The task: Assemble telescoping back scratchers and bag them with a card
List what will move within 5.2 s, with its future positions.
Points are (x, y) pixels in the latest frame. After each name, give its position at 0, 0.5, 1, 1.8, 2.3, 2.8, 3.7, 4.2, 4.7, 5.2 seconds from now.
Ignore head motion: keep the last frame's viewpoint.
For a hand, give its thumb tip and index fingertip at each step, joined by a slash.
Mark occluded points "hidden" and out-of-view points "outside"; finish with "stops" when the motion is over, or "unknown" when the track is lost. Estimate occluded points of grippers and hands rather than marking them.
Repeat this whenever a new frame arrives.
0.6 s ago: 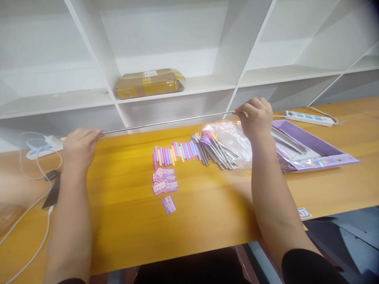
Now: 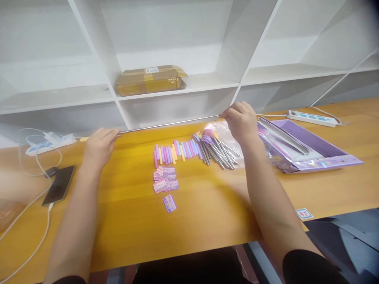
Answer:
yellow telescoping back scratcher: (165, 125) (163, 135) (161, 137) (156, 153) (159, 147) (155, 148) (156, 148) (158, 149) (157, 147) (157, 144)
left hand: (118, 134)/(122, 135) (137, 142)/(142, 141) (140, 143)/(145, 143) (157, 153)/(160, 159) (149, 148)/(152, 151) (150, 149)/(154, 149) (152, 150)/(160, 149) (150, 149)/(161, 148) (144, 149)/(159, 150) (142, 148)/(157, 145)
right hand: (224, 112)/(224, 119) (205, 126)/(204, 134) (200, 129)/(199, 139) (167, 155)/(171, 164) (176, 143)/(178, 145) (177, 142)/(176, 148) (174, 145)/(170, 148) (174, 145)/(172, 148) (175, 143)/(174, 147) (181, 137)/(178, 142)

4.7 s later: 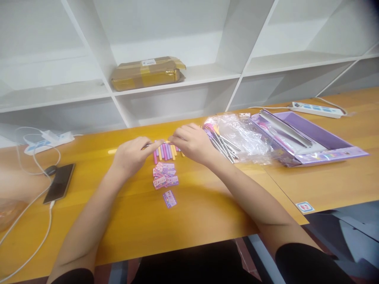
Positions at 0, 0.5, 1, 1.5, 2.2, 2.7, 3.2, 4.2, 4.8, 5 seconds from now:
yellow telescoping back scratcher: (155, 144) (155, 140) (157, 130) (157, 124) (158, 111) (167, 113) (168, 111) (169, 115) (167, 121) (165, 123)
left hand: (142, 146)/(157, 147) (139, 145)/(155, 141) (123, 137)/(141, 130) (116, 132)/(127, 127) (86, 128)/(91, 129) (95, 129)/(96, 126) (92, 128)/(94, 129) (115, 132)/(121, 132) (119, 138)/(132, 137) (122, 138)/(135, 137)
right hand: (173, 139)/(172, 143) (179, 133)/(176, 137) (199, 118)/(191, 124) (212, 109)/(205, 114) (246, 98)/(240, 102) (260, 93)/(249, 95) (264, 98)/(252, 96) (242, 104)/(230, 101) (224, 109)/(212, 104) (218, 112)/(205, 108)

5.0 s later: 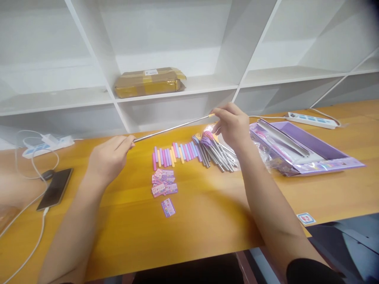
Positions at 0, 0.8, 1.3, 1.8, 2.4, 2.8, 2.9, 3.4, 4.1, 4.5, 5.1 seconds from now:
yellow telescoping back scratcher: (166, 130) (144, 145) (128, 137) (131, 135) (164, 150) (149, 145) (151, 146) (184, 131) (165, 149) stops
clear plastic sleeve bag: hidden hidden hidden (281, 115) (185, 123) (136, 131) (139, 131) (118, 124) (79, 123) (90, 126) (103, 128)
left hand: (123, 144)/(136, 143) (138, 149)/(139, 148) (124, 144)/(124, 143) (125, 143)/(128, 136) (166, 155)/(172, 157) (164, 152)/(161, 159) (167, 155)/(163, 161) (166, 155)/(160, 162) (119, 135)/(122, 140) (125, 137)/(128, 144) (131, 141)/(141, 145)
right hand: (218, 121)/(205, 117) (188, 134)/(184, 130) (258, 145)/(261, 143) (297, 117)/(291, 119) (198, 120)/(205, 120) (175, 136)/(172, 144) (169, 142)/(166, 144) (183, 130)/(182, 136) (170, 151)/(170, 154) stops

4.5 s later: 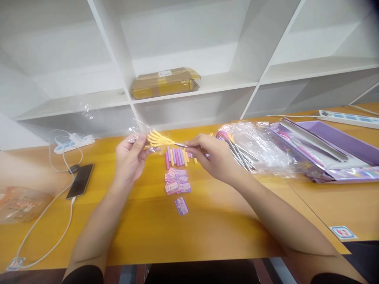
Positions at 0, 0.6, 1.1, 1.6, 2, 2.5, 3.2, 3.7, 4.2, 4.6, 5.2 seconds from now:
yellow telescoping back scratcher: (182, 146) (182, 147) (177, 150) (162, 142) (164, 140) (151, 140) (145, 140) (144, 136) (157, 139) (153, 134) (153, 138)
clear plastic sleeve bag: (115, 125) (127, 127) (151, 142) (133, 137) (136, 137) (119, 138) (139, 137) (137, 133) (152, 135) (145, 129) (147, 133)
left hand: (146, 135)/(147, 141) (151, 138)/(159, 142) (163, 147)/(172, 144) (144, 132)/(144, 132) (153, 134)/(153, 134) (160, 138)/(160, 137) (173, 145)/(175, 147) (170, 144)/(171, 146) (177, 148)/(176, 149) (187, 164)/(181, 156) (188, 166)/(180, 157)
right hand: (188, 149)/(187, 150) (186, 149)/(186, 150) (182, 156)/(187, 148) (186, 149)/(190, 155) (188, 142)/(189, 151) (187, 145)/(188, 142) (180, 153)/(184, 154) (181, 163)/(180, 138) (181, 162)/(181, 164) (181, 155)/(182, 158) (179, 155)/(185, 159)

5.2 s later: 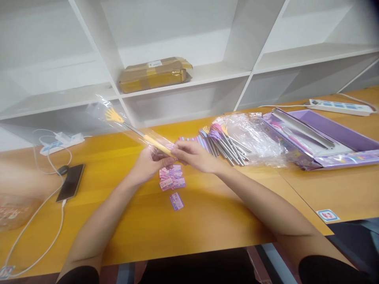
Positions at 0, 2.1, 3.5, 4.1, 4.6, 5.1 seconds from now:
yellow telescoping back scratcher: (141, 135) (148, 184) (155, 191) (152, 193) (150, 189) (149, 191)
clear plastic sleeve bag: (134, 129) (148, 173) (157, 184) (154, 185) (152, 181) (151, 183)
left hand: (179, 162)/(172, 154) (153, 138)/(147, 144) (168, 149)/(165, 145) (162, 149)/(172, 147) (161, 145)/(166, 140) (158, 144)/(167, 138)
right hand: (169, 152)/(176, 155) (153, 219)/(158, 216) (172, 149)/(173, 153) (176, 142)/(177, 147) unknown

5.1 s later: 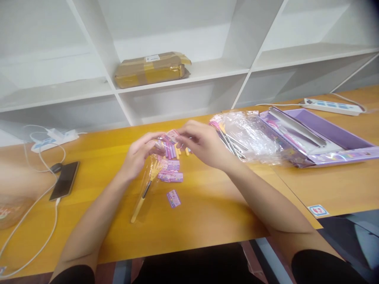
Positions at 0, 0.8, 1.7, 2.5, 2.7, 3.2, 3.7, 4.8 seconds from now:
yellow telescoping back scratcher: (146, 189) (151, 191) (153, 188) (157, 183) (157, 184) (158, 180) (165, 159) hidden
clear plastic sleeve bag: (149, 181) (153, 182) (154, 179) (158, 175) (158, 175) (158, 173) (166, 150) hidden
pink and purple card: (172, 136) (166, 145) (166, 146) (163, 139) (161, 140) (156, 137) (168, 116) hidden
left hand: (156, 141)/(165, 136) (152, 139)/(168, 136) (165, 148)/(166, 127) (167, 146)/(168, 140) (163, 141)/(165, 139) (154, 136)/(156, 140) (146, 129)/(151, 125) (139, 131)/(149, 131)
right hand: (178, 137)/(177, 141) (173, 143)/(171, 145) (173, 140)/(172, 132) (171, 149)/(168, 148) (173, 149)/(163, 146) (159, 168)/(164, 162) (162, 166)/(163, 166) unknown

